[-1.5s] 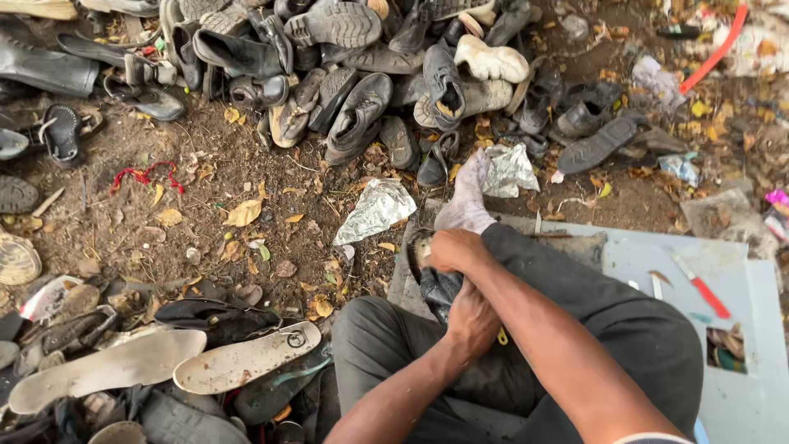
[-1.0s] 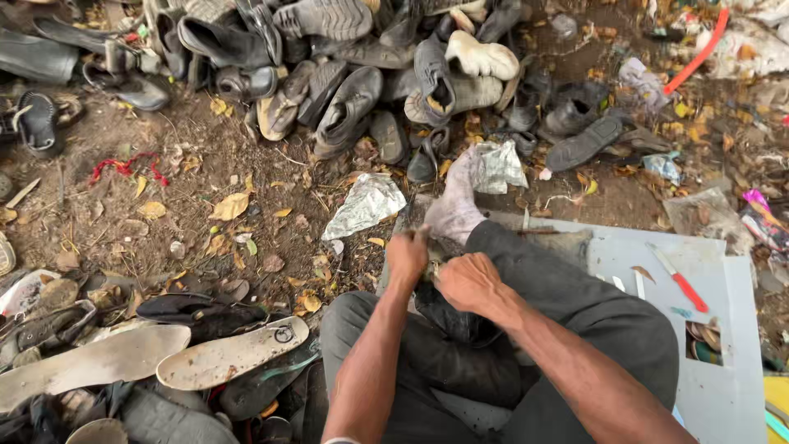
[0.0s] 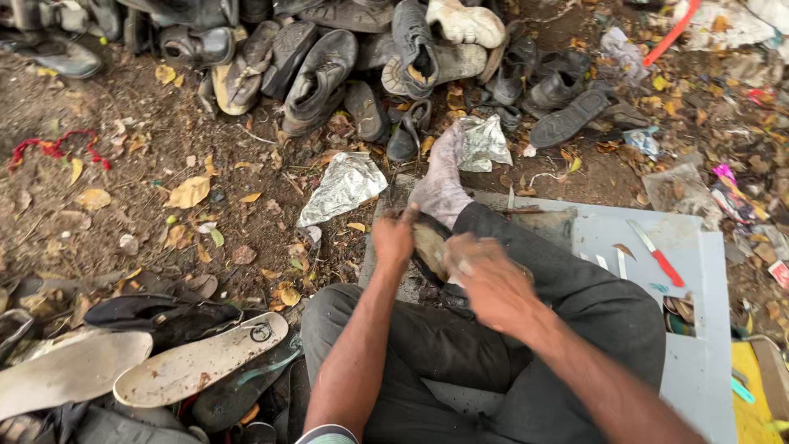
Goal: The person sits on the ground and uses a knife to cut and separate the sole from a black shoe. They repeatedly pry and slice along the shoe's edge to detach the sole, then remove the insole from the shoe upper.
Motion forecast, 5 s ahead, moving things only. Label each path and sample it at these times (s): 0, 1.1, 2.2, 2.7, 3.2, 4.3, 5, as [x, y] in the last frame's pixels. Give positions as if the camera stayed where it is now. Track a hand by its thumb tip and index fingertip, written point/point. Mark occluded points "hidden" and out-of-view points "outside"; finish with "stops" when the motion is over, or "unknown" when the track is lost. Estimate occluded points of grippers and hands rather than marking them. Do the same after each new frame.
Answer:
black shoe upper: [454, 294] [427, 296] [442, 234] [440, 240] [406, 208] [453, 266] [441, 271]
black sole with tan inner face: [429, 247] [423, 243] [472, 193] hidden hidden [453, 239] [459, 236]
yellow-handled knife: [478, 286] [478, 286] [478, 286] [478, 286] hidden [497, 231] [468, 248]
left hand: [413, 205]/[404, 210] [395, 198]/[404, 223] [461, 264]/[413, 229] [452, 254]/[420, 229] [487, 210]/[477, 210] [474, 261]/[440, 246] [465, 279]/[430, 267]
right hand: [473, 292]/[451, 266] [430, 311]/[430, 308] [425, 205]/[447, 216] [442, 204]/[442, 219] [453, 218]/[442, 214] [505, 250]/[501, 230] [488, 277]/[476, 254]

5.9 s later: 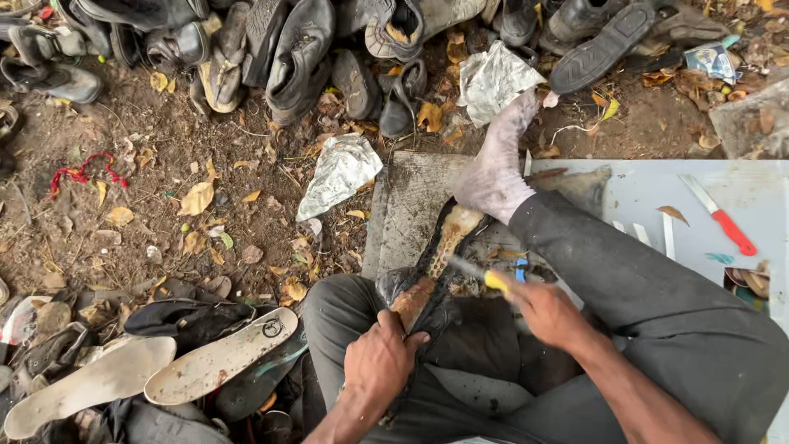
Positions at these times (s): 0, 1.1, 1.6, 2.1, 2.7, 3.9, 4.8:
black shoe upper: [409, 305] [401, 338] [331, 403] hidden hidden hidden hidden
black sole with tan inner face: [452, 237] [446, 242] [456, 252] [456, 252] [440, 245] hidden hidden
yellow-handled knife: [486, 276] [421, 292] [455, 286] [495, 252] [517, 233] [464, 280] [465, 290]
dusty black leather shoe: [300, 55] [300, 55] [300, 55] [300, 55] [300, 55] [277, 21] [412, 197]
left hand: [424, 336]/[388, 331] [403, 377]/[375, 374] outside [265, 442]/[212, 438] [417, 293]/[392, 260] [279, 69]/[279, 74] [402, 228]/[402, 219]
right hand: [507, 298]/[493, 270] [445, 311]/[432, 290] [482, 305]/[471, 277] [509, 276]/[510, 255] [528, 257]/[522, 240] [472, 297]/[470, 292] [471, 300]/[471, 299]

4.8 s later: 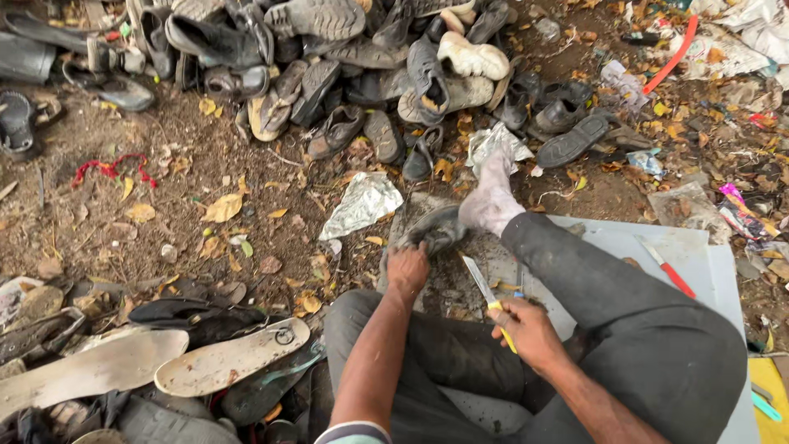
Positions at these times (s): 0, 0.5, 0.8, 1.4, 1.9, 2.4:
yellow-handled knife: [491, 301] [444, 253] [438, 252] [448, 274] [437, 257] hidden
dusty black leather shoe: [432, 233] [435, 226] [438, 228] [442, 222] [449, 217] [464, 231]
left hand: [423, 257]/[422, 251] [427, 258]/[424, 263] [428, 259]/[427, 261] [428, 256]/[426, 256] [430, 256]/[427, 250] [452, 260]/[445, 254]
right hand: [494, 312]/[492, 314] [458, 265]/[463, 266] [454, 269]/[455, 270] [464, 296]/[468, 285] [442, 270]/[442, 277] [443, 318]/[443, 331]

